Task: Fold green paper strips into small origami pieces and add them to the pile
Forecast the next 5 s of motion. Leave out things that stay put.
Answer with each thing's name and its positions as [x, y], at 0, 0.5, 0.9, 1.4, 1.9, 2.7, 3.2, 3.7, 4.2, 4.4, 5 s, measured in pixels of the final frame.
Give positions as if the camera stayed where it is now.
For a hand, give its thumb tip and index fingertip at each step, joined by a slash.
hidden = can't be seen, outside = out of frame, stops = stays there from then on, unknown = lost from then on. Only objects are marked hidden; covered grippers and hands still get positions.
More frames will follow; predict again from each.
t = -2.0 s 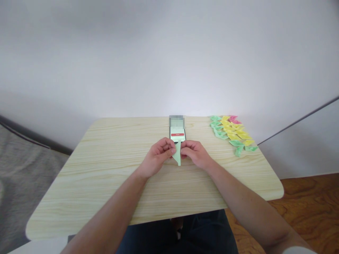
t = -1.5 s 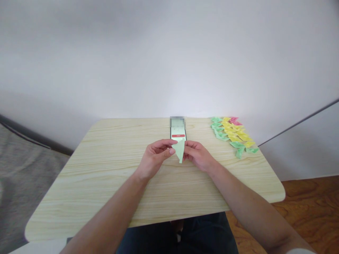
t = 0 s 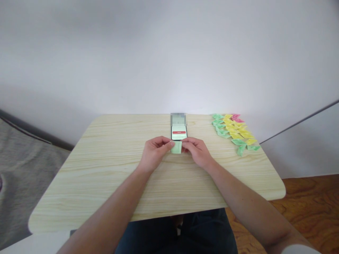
left hand: [175, 143]/[174, 145] [174, 142]/[173, 143] [177, 147]/[176, 137] [179, 150]/[179, 144] [179, 150]/[179, 146] [177, 146]/[177, 142] [178, 145]/[177, 143] [178, 146]/[176, 144] [178, 146]/[176, 147] [177, 145]/[176, 146] [174, 143]/[173, 150]

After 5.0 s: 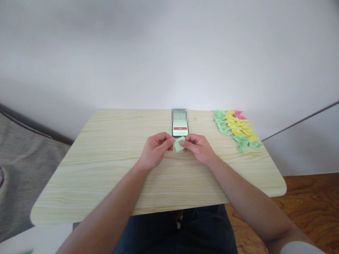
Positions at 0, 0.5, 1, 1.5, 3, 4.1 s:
light green folded paper: [179, 145] [180, 145] [180, 147] [179, 147] [192, 165] [190, 174]
left hand: [175, 139]/[173, 146] [180, 145]/[175, 149] [179, 145]/[175, 149] [177, 143]/[174, 147] [187, 168]/[190, 164] [184, 178]/[186, 178]
right hand: [181, 143]/[183, 147] [180, 143]/[181, 140] [180, 143]/[182, 145] [181, 143]/[181, 144] [196, 164]/[192, 164] [196, 177]/[194, 175]

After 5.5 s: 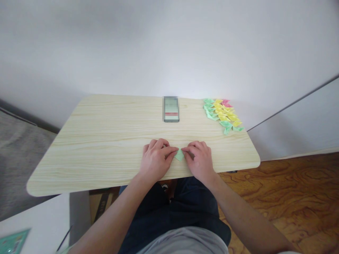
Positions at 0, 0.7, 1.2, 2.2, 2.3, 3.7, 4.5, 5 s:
light green folded paper: [180, 155] [178, 158] [175, 167] [174, 156] stops
left hand: [175, 152]/[177, 150] [173, 163]/[178, 157] [171, 177]/[177, 168] [173, 155]/[169, 153] stops
right hand: [184, 152]/[183, 151] [184, 161]/[179, 155] [180, 182]/[176, 166] [176, 155]/[178, 153] [177, 155]/[178, 153] [180, 153]/[179, 156] stops

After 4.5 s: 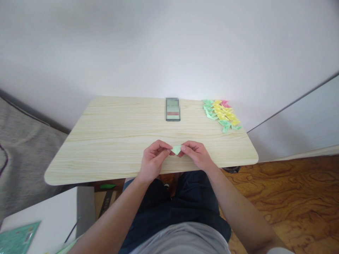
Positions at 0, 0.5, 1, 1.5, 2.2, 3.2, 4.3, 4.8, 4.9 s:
light green folded paper: [176, 150] [177, 150] [176, 150] [179, 149] [181, 148] [177, 151] [176, 142] [179, 139] [179, 139]
left hand: [171, 149]/[171, 149] [172, 149]/[172, 150] [175, 148]/[173, 148] [175, 150]/[176, 146] [177, 150]/[176, 150] [174, 150]/[174, 150] [175, 145]/[173, 153] [175, 142]/[176, 145] [175, 142]/[177, 144]
right hand: [181, 148]/[179, 152] [181, 147]/[180, 152] [181, 147]/[179, 150] [183, 145]/[181, 152] [180, 151]/[180, 150] [179, 150]/[178, 152] [181, 145]/[181, 140] [182, 142]/[182, 141] [182, 142]/[182, 141]

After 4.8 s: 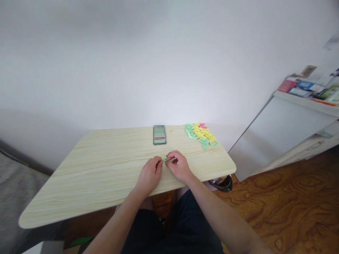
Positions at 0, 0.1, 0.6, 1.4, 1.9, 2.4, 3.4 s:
light green folded paper: [165, 159] [165, 159] [164, 159] [163, 159] [162, 160] [164, 160] [166, 166]
left hand: [161, 163]/[163, 165] [161, 163]/[163, 165] [161, 162]/[162, 161] [160, 161]/[161, 158] [160, 162]/[160, 160] [161, 162]/[161, 161] [163, 165]/[165, 166]

